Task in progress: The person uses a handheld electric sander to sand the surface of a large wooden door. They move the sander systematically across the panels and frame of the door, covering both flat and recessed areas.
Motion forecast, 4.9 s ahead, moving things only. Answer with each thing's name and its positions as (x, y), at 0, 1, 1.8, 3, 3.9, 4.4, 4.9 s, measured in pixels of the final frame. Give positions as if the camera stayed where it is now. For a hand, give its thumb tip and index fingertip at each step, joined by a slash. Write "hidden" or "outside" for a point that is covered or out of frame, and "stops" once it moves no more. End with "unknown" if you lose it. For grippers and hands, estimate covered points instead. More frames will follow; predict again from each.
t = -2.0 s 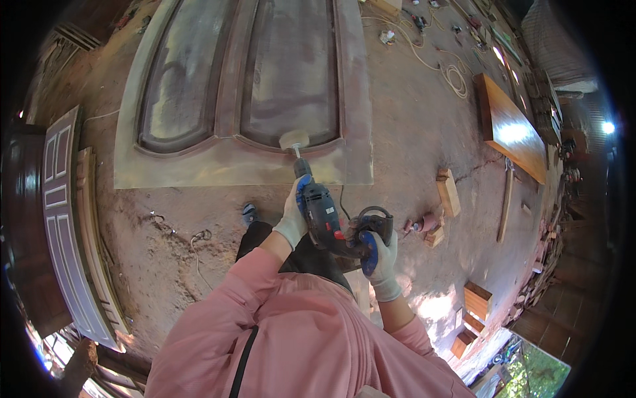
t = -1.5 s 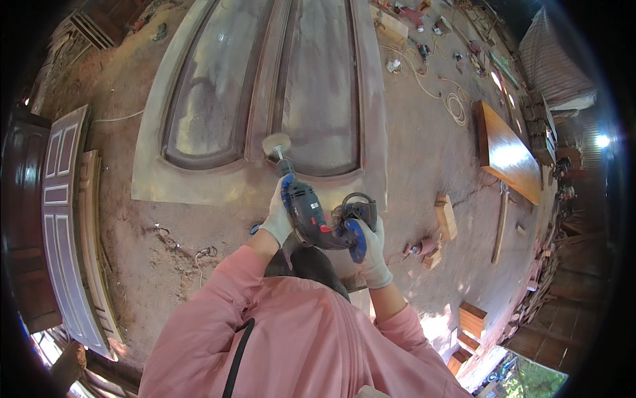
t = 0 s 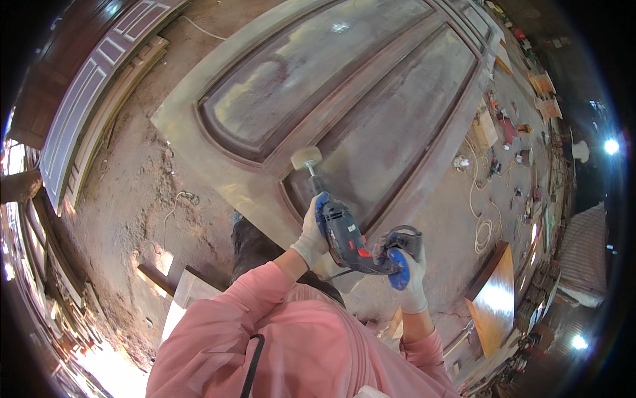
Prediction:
dark blue electric drill with sanding wheel: (342, 229) (367, 155) (336, 190) (313, 224) (278, 238) (210, 210) (209, 217)
left hand: (322, 191)/(338, 200) (346, 122)/(360, 130) (310, 159)/(329, 165) (286, 189)/(306, 191) (268, 194)/(279, 203) (214, 169)/(221, 182) (222, 181)/(226, 193)
right hand: (392, 252)/(394, 231) (410, 166)/(411, 151) (374, 212)/(365, 198) (353, 244)/(343, 231) (318, 268)/(319, 251) (235, 254)/(245, 239) (213, 271)/(220, 254)

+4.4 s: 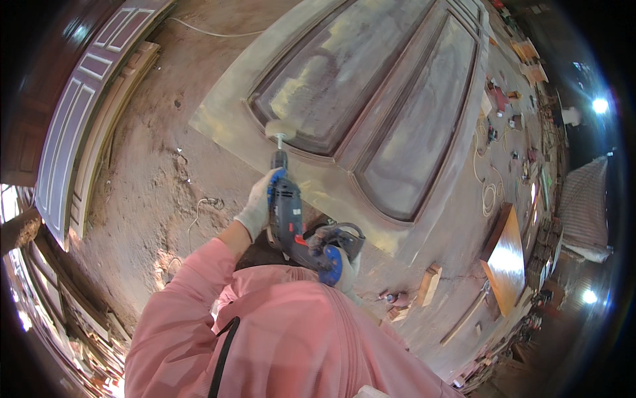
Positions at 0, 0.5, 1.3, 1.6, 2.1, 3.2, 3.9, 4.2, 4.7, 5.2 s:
dark blue electric drill with sanding wheel: (287, 211) (287, 218) (294, 150) (301, 147) (316, 125) (323, 170) (383, 178) (374, 202) (346, 218) (310, 229)
left hand: (278, 168)/(287, 180) (286, 179)/(292, 191) (273, 117)/(290, 127) (274, 119)/(293, 124) (289, 98)/(304, 104) (299, 135)/(312, 138) (359, 143)/(370, 152) (348, 170)/(361, 177) (325, 181)/(338, 190) (305, 189)/(312, 199)
right hand: (329, 248)/(335, 232) (314, 270)/(318, 252) (341, 162)/(337, 143) (347, 152)/(336, 139) (364, 124)/(357, 114) (376, 180)/(373, 162) (432, 197)/(435, 181) (422, 221)/(422, 202) (392, 243)/(392, 227) (352, 273)/(360, 256)

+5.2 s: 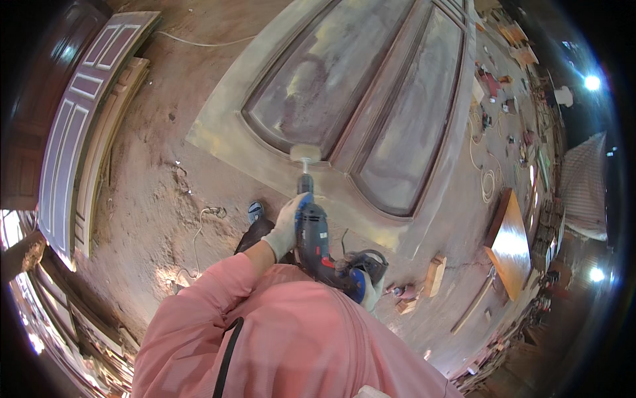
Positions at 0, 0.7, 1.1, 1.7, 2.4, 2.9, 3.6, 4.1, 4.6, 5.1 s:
dark blue electric drill with sanding wheel: (312, 233) (277, 231) (237, 191) (255, 190) (238, 188) (235, 169) (295, 184) (306, 179) (313, 199) (323, 240)
left hand: (305, 194)/(313, 203) (273, 186)/(283, 197) (230, 152)/(242, 160) (236, 159)/(251, 167) (219, 157)/(234, 159) (212, 147)/(229, 149) (285, 145)/(300, 159) (288, 139)/(305, 149) (299, 161)/(312, 174) (309, 197)/(322, 211)
right hand: (356, 272)/(362, 256) (307, 274)/(310, 256) (272, 220)/(273, 203) (295, 216)/(294, 200) (275, 196)/(266, 179) (272, 177)/(265, 161) (334, 214)/(338, 193) (350, 192)/(350, 181) (350, 230)/(355, 211) (351, 280)/(365, 257)

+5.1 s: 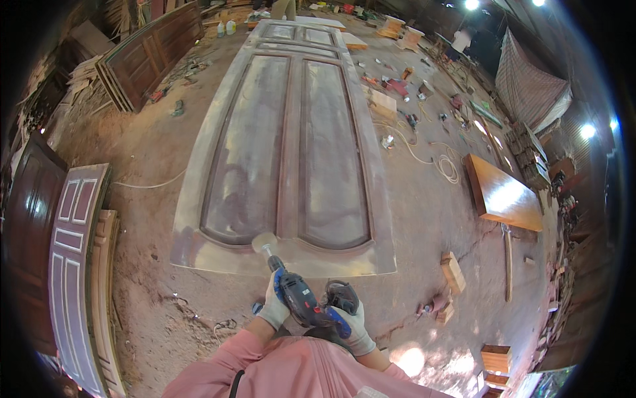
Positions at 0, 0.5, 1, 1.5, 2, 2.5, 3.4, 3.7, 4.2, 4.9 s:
dark blue electric drill with sanding wheel: (298, 295) (408, 303) (413, 251) (421, 233) (416, 214) (407, 180) (389, 131) (384, 112) (386, 132) (369, 74)
left hand: (277, 270)/(292, 275) (387, 281)/(397, 287) (386, 241)/(400, 242) (391, 235)/(401, 231) (386, 226)/(392, 215) (378, 189)/(384, 183) (367, 144)/(370, 140) (363, 124)/(366, 120) (368, 148)/(370, 143) (350, 78)/(355, 77)
right hand: (330, 310)/(332, 288) (436, 313)/(438, 299) (442, 248)/(439, 236) (448, 217)/(437, 209) (441, 201)/(430, 197) (428, 163)/(418, 160) (406, 112)/(398, 113) (399, 96)/(392, 96) (401, 114)/(391, 116) (384, 63)/(377, 61)

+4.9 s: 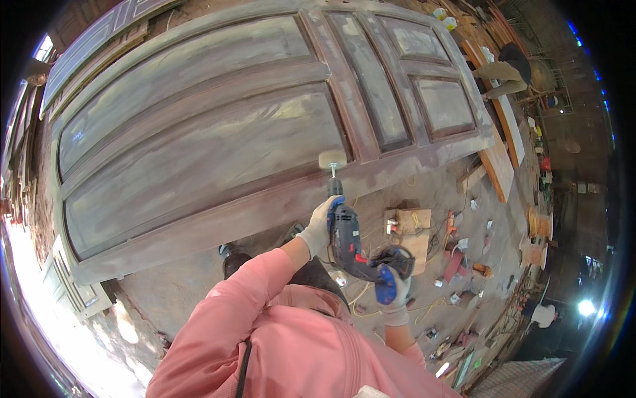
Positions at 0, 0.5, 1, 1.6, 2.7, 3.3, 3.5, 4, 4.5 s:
dark blue electric drill with sanding wheel: (346, 235) (346, 122) (291, 104) (279, 93) (297, 106) (297, 110) (335, 101) (227, 129) (342, 103)
left hand: (335, 195)/(342, 204) (329, 95)/(339, 102) (279, 88)/(289, 92) (269, 79)/(278, 81) (287, 89)/(297, 93) (287, 96)/(298, 99) (323, 85)/(332, 89) (218, 117)/(233, 118) (331, 84)/(338, 91)
right hand: (381, 269)/(388, 248) (394, 122)/(390, 109) (333, 99)/(331, 89) (317, 94)/(315, 84) (334, 106)/(332, 97) (330, 109)/(325, 98) (370, 100)/(371, 91) (258, 128)/(249, 118) (381, 105)/(383, 95)

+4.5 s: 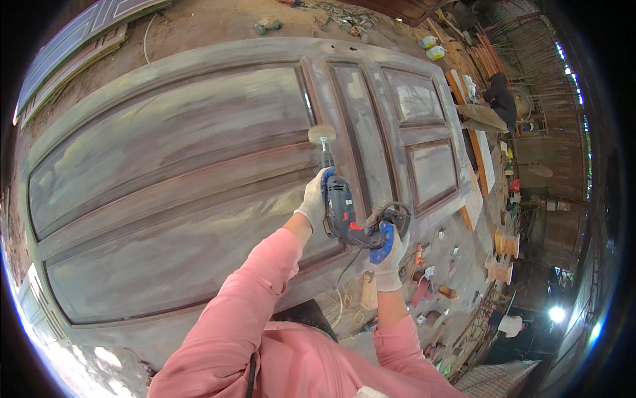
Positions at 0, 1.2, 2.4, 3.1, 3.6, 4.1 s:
dark blue electric drill with sanding wheel: (340, 204) (307, 143) (341, 234) (341, 267) (372, 302) (367, 310)
left hand: (327, 169)/(334, 177) (298, 111)/(302, 118) (332, 199)/(337, 209) (333, 229)/(336, 240) (361, 271)/(362, 275) (346, 280)/(352, 285)
right hand: (383, 225)/(386, 211) (346, 157)/(343, 147) (375, 266)/(377, 251) (371, 300)/(371, 287) (400, 331)/(401, 319) (401, 333)/(399, 323)

